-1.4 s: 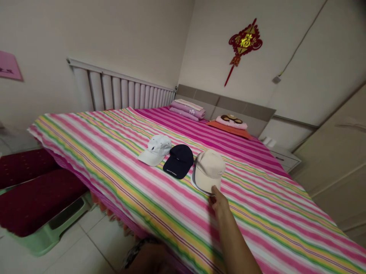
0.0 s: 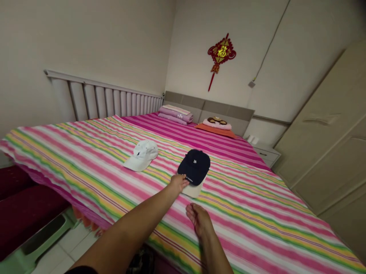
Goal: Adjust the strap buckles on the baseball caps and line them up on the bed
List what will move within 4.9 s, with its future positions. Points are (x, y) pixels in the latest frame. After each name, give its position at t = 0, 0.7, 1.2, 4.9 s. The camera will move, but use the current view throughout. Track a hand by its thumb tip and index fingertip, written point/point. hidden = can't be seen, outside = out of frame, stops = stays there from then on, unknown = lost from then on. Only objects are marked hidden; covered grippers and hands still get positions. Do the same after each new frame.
white cap with small dark logo: (142, 155) (142, 155) (145, 153) (154, 166)
navy baseball cap: (194, 166) (191, 170) (191, 170) (149, 195)
beige baseball cap: (193, 190) (193, 190) (193, 190) (135, 216)
left hand: (185, 170)/(186, 170) (167, 175)/(168, 176) (132, 159)/(134, 160) (156, 172)/(152, 162)
right hand: (192, 203)/(193, 204) (192, 204)/(193, 204) (192, 204)/(193, 205) (155, 214)/(155, 212)

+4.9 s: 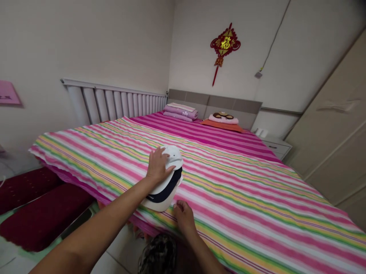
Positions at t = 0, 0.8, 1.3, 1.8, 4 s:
white cap with small dark logo: (170, 161) (161, 160) (165, 170) (164, 173) (165, 178)
navy baseball cap: (169, 187) (164, 195) (173, 188) (160, 198) hidden
beige baseball cap: (160, 205) (160, 207) (166, 207) (151, 208) hidden
left hand: (173, 167)/(168, 158) (165, 173)/(169, 169) (167, 193)/(170, 190) (145, 174)/(143, 176) (147, 185)/(150, 185)
right hand: (175, 205)/(174, 203) (180, 163)/(174, 164) (184, 173)/(181, 173) (163, 190)/(166, 195) (168, 198)/(168, 198)

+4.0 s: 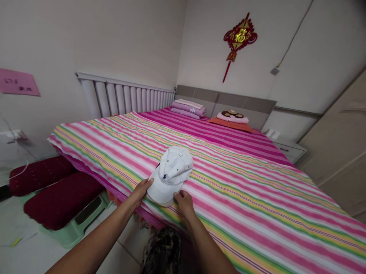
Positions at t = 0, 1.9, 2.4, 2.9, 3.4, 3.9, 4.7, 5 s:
white cap with small dark logo: (172, 173) (219, 184) (207, 188) (188, 229) outside outside outside (168, 229)
left hand: (154, 179)/(157, 179) (203, 198)/(200, 191) (171, 161)/(183, 169) (176, 183)/(183, 175) (186, 219)/(197, 209) (197, 218)/(198, 215) (189, 213)/(187, 216) (170, 170)/(171, 176)
right hand: (174, 192)/(174, 193) (220, 203)/(227, 205) (212, 204)/(211, 194) (212, 242)/(207, 224) (207, 223)/(207, 213) (204, 225)/(205, 214) (213, 208)/(217, 218) (205, 194)/(193, 196)

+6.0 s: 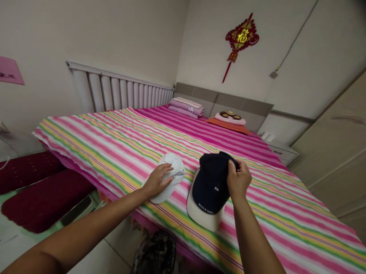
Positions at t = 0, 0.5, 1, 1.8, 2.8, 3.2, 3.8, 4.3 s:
white cap with small dark logo: (169, 174) (166, 181) (166, 181) (166, 181) (166, 181) hidden hidden hidden
navy baseball cap: (213, 183) (207, 214) outside (174, 242) (167, 175) stops
beige baseball cap: (203, 218) (203, 218) (203, 218) (203, 218) (207, 196) (214, 189) (211, 250) outside
left hand: (174, 179)/(175, 170) (208, 188)/(211, 177) (226, 233)/(234, 228) (169, 179)/(171, 177) (191, 197)/(193, 186) (196, 177)/(200, 181) (204, 221)/(215, 207) (221, 250)/(228, 248)
right hand: (231, 160)/(230, 161) (231, 213)/(229, 202) (220, 227)/(214, 219) (229, 184)/(229, 195) (216, 173)/(221, 175) (228, 169)/(231, 176) (254, 236)/(252, 232) (225, 247)/(214, 240)

